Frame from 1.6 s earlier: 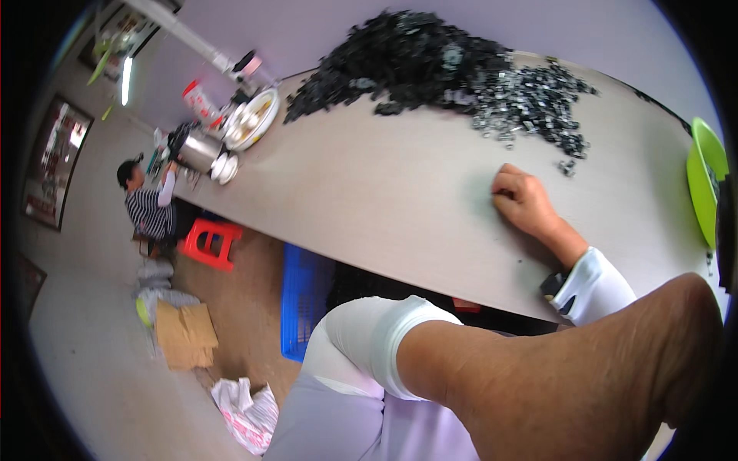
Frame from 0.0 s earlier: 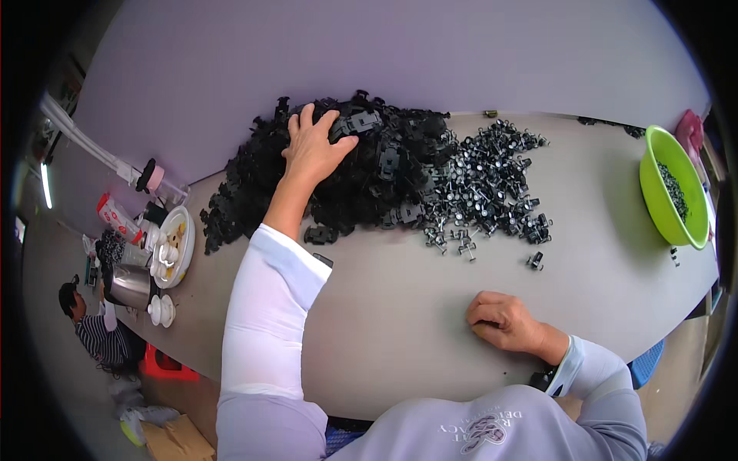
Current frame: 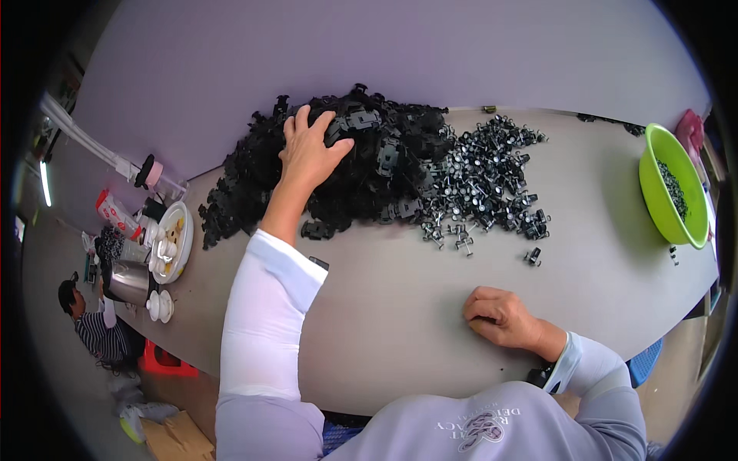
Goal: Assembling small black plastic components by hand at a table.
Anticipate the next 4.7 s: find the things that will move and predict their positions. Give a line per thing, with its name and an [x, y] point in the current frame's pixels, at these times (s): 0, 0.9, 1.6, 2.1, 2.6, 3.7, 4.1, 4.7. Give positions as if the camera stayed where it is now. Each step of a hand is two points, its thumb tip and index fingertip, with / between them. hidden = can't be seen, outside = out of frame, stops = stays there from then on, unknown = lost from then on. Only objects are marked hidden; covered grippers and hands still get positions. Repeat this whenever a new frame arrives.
pile of black plastic chassis plates: [334, 161] [332, 179] [351, 205] [349, 205] [360, 203] stops
black toy car chassis: hidden hidden hidden [359, 380] [359, 380] [465, 299] [478, 300] [489, 304]
metal axle with two wheels: hidden hidden hidden hidden hidden [476, 275] [490, 274] [497, 297]
left hand: [351, 145]/[333, 116] [382, 182]/[359, 147] [378, 271]/[365, 235] [383, 316]/[351, 269] [332, 366]/[303, 343] [456, 292]/[460, 268] [461, 294]/[457, 286] [479, 312]/[483, 286]
right hand: [477, 323]/[473, 321] [470, 321]/[467, 319] [468, 254]/[463, 248] [473, 262]/[472, 249] [498, 273]/[495, 258] [486, 274]/[477, 259] [500, 282]/[497, 268] [502, 313]/[502, 300]

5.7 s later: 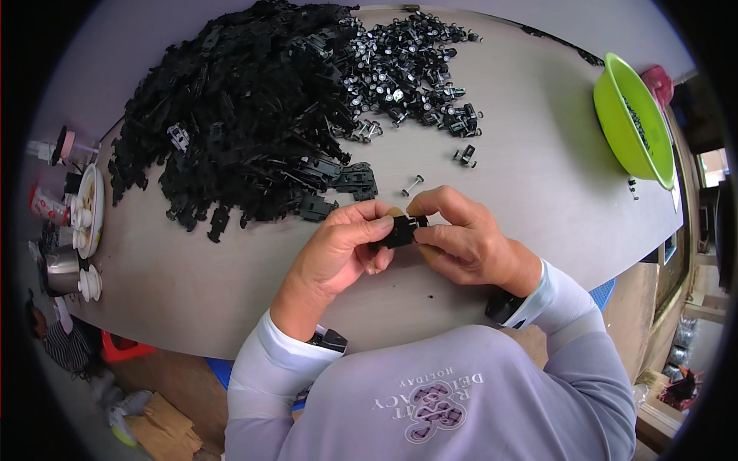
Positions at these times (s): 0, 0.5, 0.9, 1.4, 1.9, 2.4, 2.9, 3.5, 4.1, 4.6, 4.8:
black toy car chassis: [400, 232] [395, 232] [402, 231] [400, 226] [404, 226] [404, 224] [405, 227] [406, 229] [247, 291] [253, 285] [253, 285]
black toy car chassis: [317, 207] [317, 207] [317, 207] [317, 207] [317, 207] [317, 207] [317, 207] [317, 207] [317, 207] [328, 207] [338, 187]
metal axle with two wheels: [412, 186] [412, 186] [412, 186] [412, 186] [412, 186] [412, 186] [412, 186] [412, 186] [402, 190] [401, 201] [400, 205]
small wheeled gearbox: [465, 156] [465, 156] [465, 156] [470, 164] [455, 190] [449, 201] [410, 226] hidden hidden hidden hidden
left hand: [390, 218]/[398, 220] [388, 212]/[399, 222] [394, 215]/[401, 223] [395, 214]/[403, 212] [390, 212]/[402, 213] [374, 193]/[403, 208] [382, 206]/[400, 219] [398, 220]/[395, 234] [247, 292]/[233, 287] [318, 212]/[326, 197] [333, 193]/[335, 188]
right hand: [424, 243]/[424, 237] [415, 246]/[417, 230] [411, 241]/[414, 224] [474, 172]/[466, 168] [481, 197]/[472, 188] [452, 210]/[443, 202] [420, 234]/[420, 230] [413, 246]/[419, 242] [412, 194]/[416, 187] [419, 195]/[422, 192] [421, 192]/[423, 188]

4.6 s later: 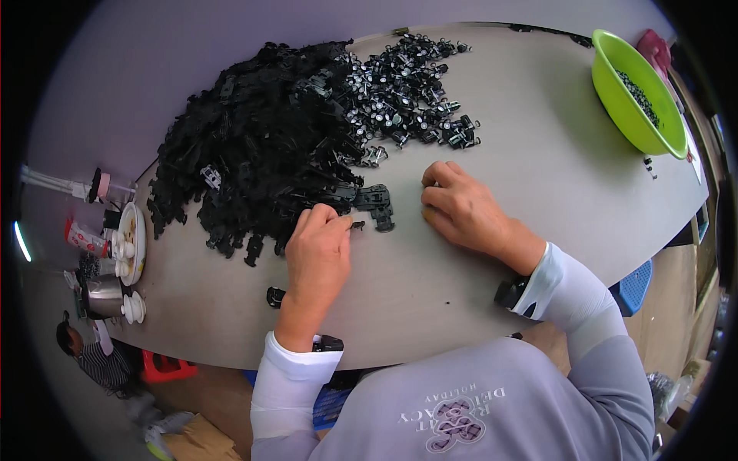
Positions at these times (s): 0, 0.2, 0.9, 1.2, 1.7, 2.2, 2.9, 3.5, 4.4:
black toy car chassis: [349, 226] [354, 207] [398, 235] [396, 241] [408, 245] [400, 234] [403, 235] [405, 237] [405, 243]
metal axle with two wheels: [415, 214] [415, 218] [412, 236] [410, 242] hidden hidden hidden hidden hidden
small wheeled gearbox: hidden hidden hidden hidden hidden [479, 160] [440, 214] [415, 237] hidden
left hand: [342, 231]/[348, 217] [352, 213]/[354, 209] [393, 225]/[400, 230] [393, 229]/[401, 234] [401, 234]/[409, 235] [392, 228]/[399, 226] unknown
right hand: [432, 207]/[435, 204] [435, 205]/[435, 201] [420, 247]/[415, 234] [417, 255]/[422, 246] [419, 253]/[418, 238] [479, 168]/[471, 150] [454, 218]/[457, 214] [431, 245]/[429, 240] [418, 259]/[422, 253]

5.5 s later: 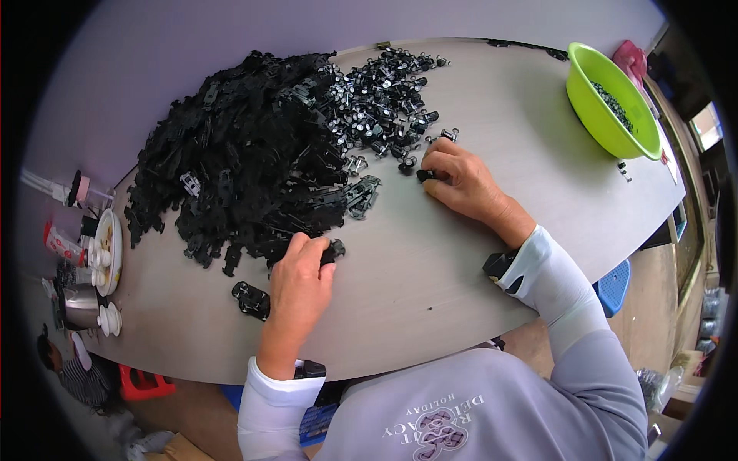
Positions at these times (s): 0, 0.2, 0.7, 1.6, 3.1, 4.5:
black toy car chassis: [329, 251] [359, 239] [335, 207] [384, 248] [389, 259] [396, 248]
metal axle with two wheels: hidden hidden hidden [419, 222] [402, 262] hidden
small wheeled gearbox: hidden hidden hidden [471, 173] hidden [405, 247]
left hand: [330, 265]/[324, 238] [357, 254]/[359, 236] [316, 218]/[314, 206] [384, 258]/[382, 233] [393, 253]/[395, 262] [376, 232]/[403, 241]
right hand: [434, 181]/[429, 167] [421, 164]/[416, 155] [372, 159]/[364, 161] [421, 228]/[418, 215] [457, 206]/[454, 196] [422, 255]/[417, 250]

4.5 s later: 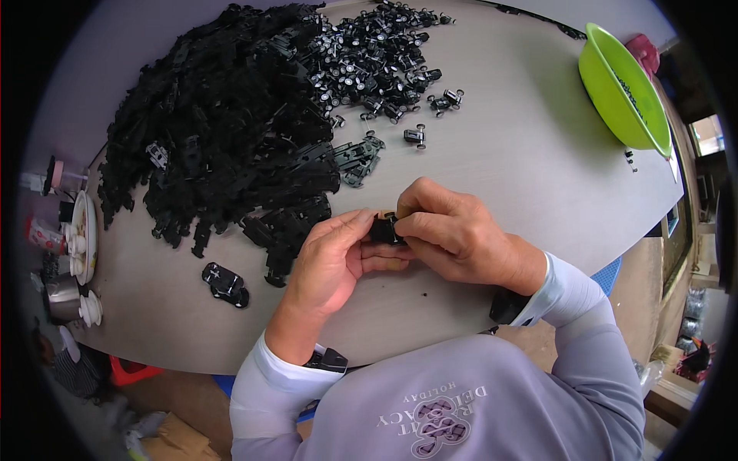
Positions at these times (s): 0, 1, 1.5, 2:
black toy car chassis: [384, 229] [289, 286] [213, 276] [213, 276]
black toy car chassis: hidden [282, 250] [282, 253] [320, 238]
left hand: [360, 207]/[392, 217] [292, 280]/[278, 291] [284, 269]/[269, 248] [322, 244]/[323, 235]
right hand: [414, 235]/[409, 231] [414, 200]/[401, 192] [361, 195]/[353, 192] [344, 125]/[336, 120]

